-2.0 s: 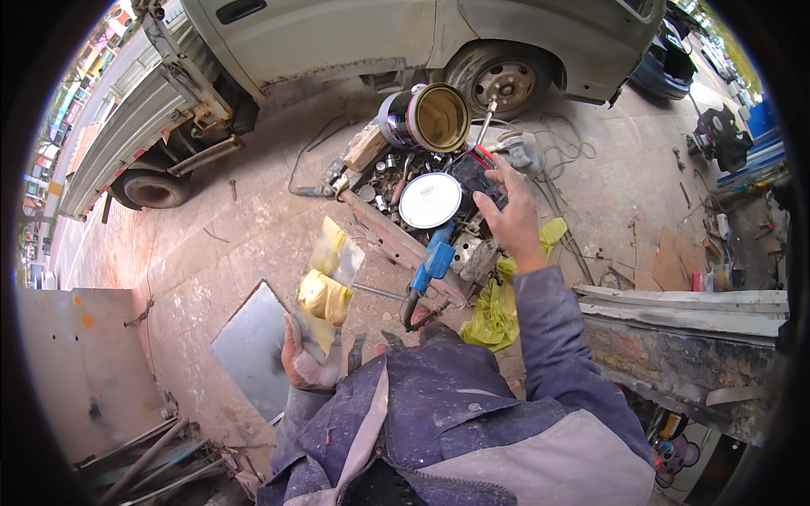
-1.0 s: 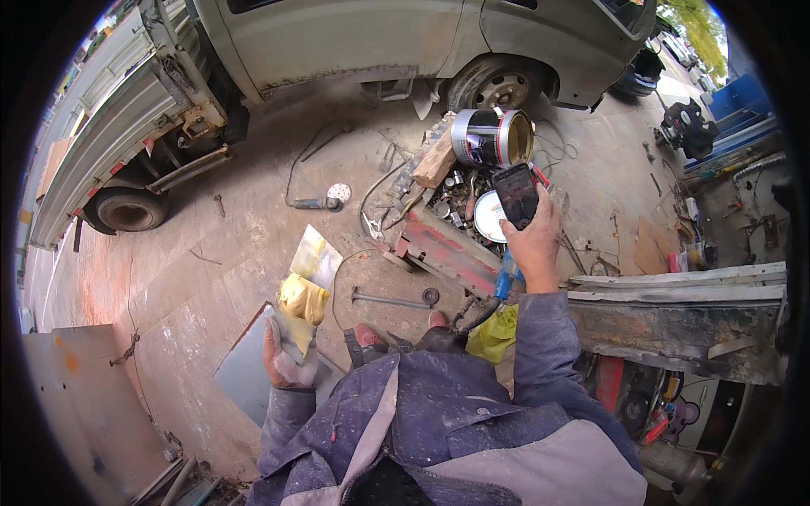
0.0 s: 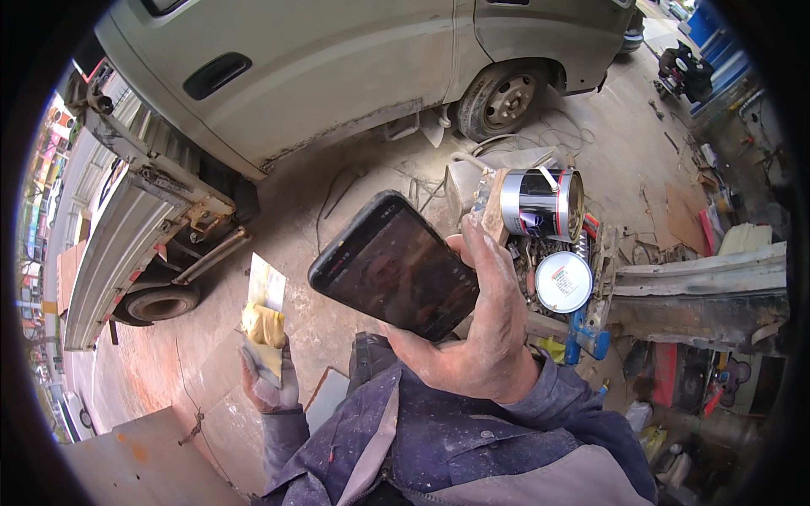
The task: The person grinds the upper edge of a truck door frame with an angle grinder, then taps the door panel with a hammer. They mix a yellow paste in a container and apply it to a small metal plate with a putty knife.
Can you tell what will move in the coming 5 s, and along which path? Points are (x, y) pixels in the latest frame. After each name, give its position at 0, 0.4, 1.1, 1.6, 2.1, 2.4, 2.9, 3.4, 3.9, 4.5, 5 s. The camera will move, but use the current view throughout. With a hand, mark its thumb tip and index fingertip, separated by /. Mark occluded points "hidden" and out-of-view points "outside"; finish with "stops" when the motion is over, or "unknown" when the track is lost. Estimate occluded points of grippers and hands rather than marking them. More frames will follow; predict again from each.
black smartphone: (395, 268) (448, 230) (515, 268) (505, 271) (546, 278) (561, 264) (568, 287) (555, 283) stops
metal plate with yellow putty: (263, 339) (240, 255) (256, 208) (297, 183) (289, 174) (288, 178) (290, 181) (319, 192) (348, 206) (332, 143) (324, 138)
thin metal putty spreader: (266, 285) (262, 210) (292, 172) (345, 156) (336, 150) (334, 156) (337, 162) (374, 178) (430, 211) (316, 197) (312, 183)
left hand: (237, 353)/(249, 324) (214, 256)/(235, 236) (232, 197)/(257, 188) (274, 167)/(303, 165) (269, 156)/(297, 156) (267, 160)/(291, 160) (271, 164)/(294, 165) (300, 164)/(329, 171) (322, 170)/(352, 187) (294, 131)/(323, 133) (287, 140)/(323, 133)
right hand: (399, 318)/(470, 219) (430, 255)/(489, 227) (486, 259)/(527, 288) (476, 262)/(522, 290) (517, 265)/(559, 298) (534, 255)/(576, 287) (544, 273)/(567, 311) (441, 242)/(460, 231) (442, 225)/(438, 203) (326, 220)/(312, 191) (324, 214)/(310, 176)

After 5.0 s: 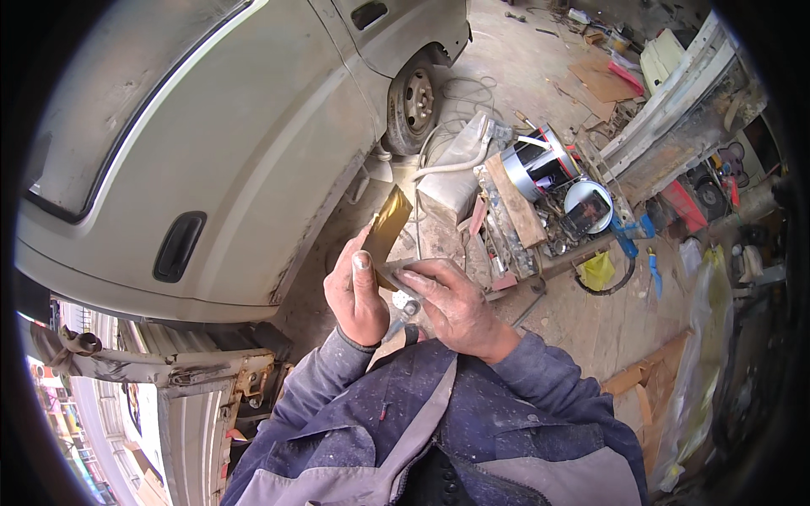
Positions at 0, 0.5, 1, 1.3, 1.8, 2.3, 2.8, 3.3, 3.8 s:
metal plate with yellow putty: (386, 230) (403, 256) (379, 242) (349, 236) (348, 237) (363, 248) (324, 223) (347, 233) (328, 255)
thin metal putty spreader: (404, 275) (461, 215) (411, 241) (396, 249) (388, 276) (389, 205) (365, 277) (370, 241) (428, 210)
left hand: (360, 253)/(373, 228) (349, 264)/(380, 244) (338, 257)/(365, 240) (323, 256)/(342, 239) (318, 260)/(335, 231) (315, 254)/(345, 233) (289, 242)/(313, 223) (325, 258)/(340, 231) (295, 276)/(321, 254)
right hand: (430, 292)/(404, 270) (468, 242)/(454, 209) (440, 266)/(404, 248) (431, 269)/(412, 243) (424, 272)/(401, 254) (426, 243)/(407, 215) (393, 275)/(368, 254) (397, 250)/(379, 232) (441, 232)/(423, 216)

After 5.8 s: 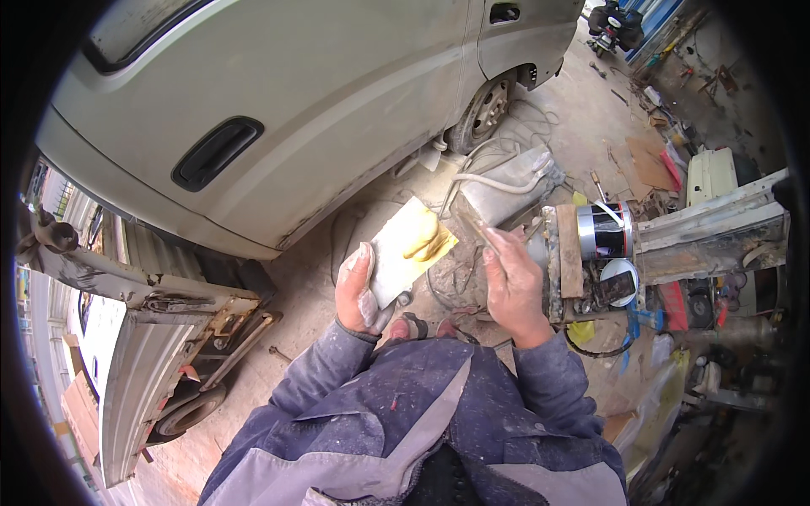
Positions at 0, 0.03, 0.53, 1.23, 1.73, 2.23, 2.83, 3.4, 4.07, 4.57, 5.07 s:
metal plate with yellow putty: (408, 248) (408, 247) (373, 220) (317, 209) (343, 224) (368, 221) (324, 223) (316, 261) (297, 254) (321, 258) (325, 254)
thin metal putty spreader: (471, 221) (474, 216) (432, 230) (381, 237) (380, 194) (391, 186) (347, 209) (332, 254) (300, 238) (330, 237) (331, 229)
left hand: (360, 247)/(393, 240) (360, 247)/(393, 239) (336, 235)/(357, 215) (284, 224)/(305, 205) (297, 226)/(326, 209) (335, 214)/(360, 208) (300, 211)/(322, 208) (297, 245)/(316, 244) (294, 256)/(299, 246) (294, 271)/(307, 252) (301, 267)/(311, 250)
right hand: (487, 255)/(481, 225) (492, 250)/(487, 219) (452, 245)/(444, 229) (410, 247)/(395, 227) (392, 214)/(378, 189) (408, 190)/(385, 192) (468, 221)/(461, 229) (431, 156)/(443, 152) (313, 251)/(299, 236) (293, 249)/(281, 234) (316, 240)/(304, 246)

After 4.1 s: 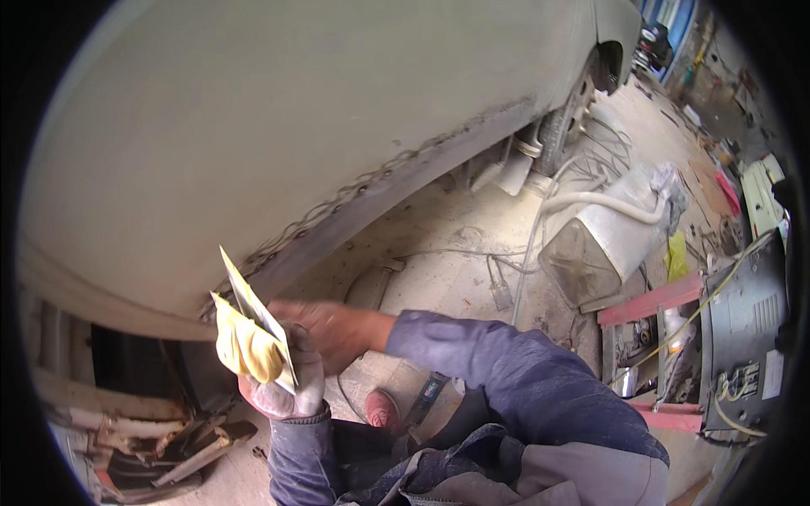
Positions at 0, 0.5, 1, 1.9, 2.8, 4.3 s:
metal plate with yellow putty: (247, 344) (302, 368) (314, 357) (382, 338) (348, 330) (361, 319)
thin metal putty spreader: (254, 305) (326, 313) (329, 289) (399, 281) (413, 312) (407, 328)
left hand: (239, 350)/(251, 326) (235, 391)/(268, 343) (252, 382)/(279, 340) (323, 345)/(357, 326) (318, 354)/(337, 324) (320, 346)/(347, 319)
right hand: (293, 337)/(258, 300) (264, 322)/(237, 288) (309, 307)/(285, 319) (420, 284)/(395, 278) (429, 336)/(412, 315) (422, 355)/(383, 352)

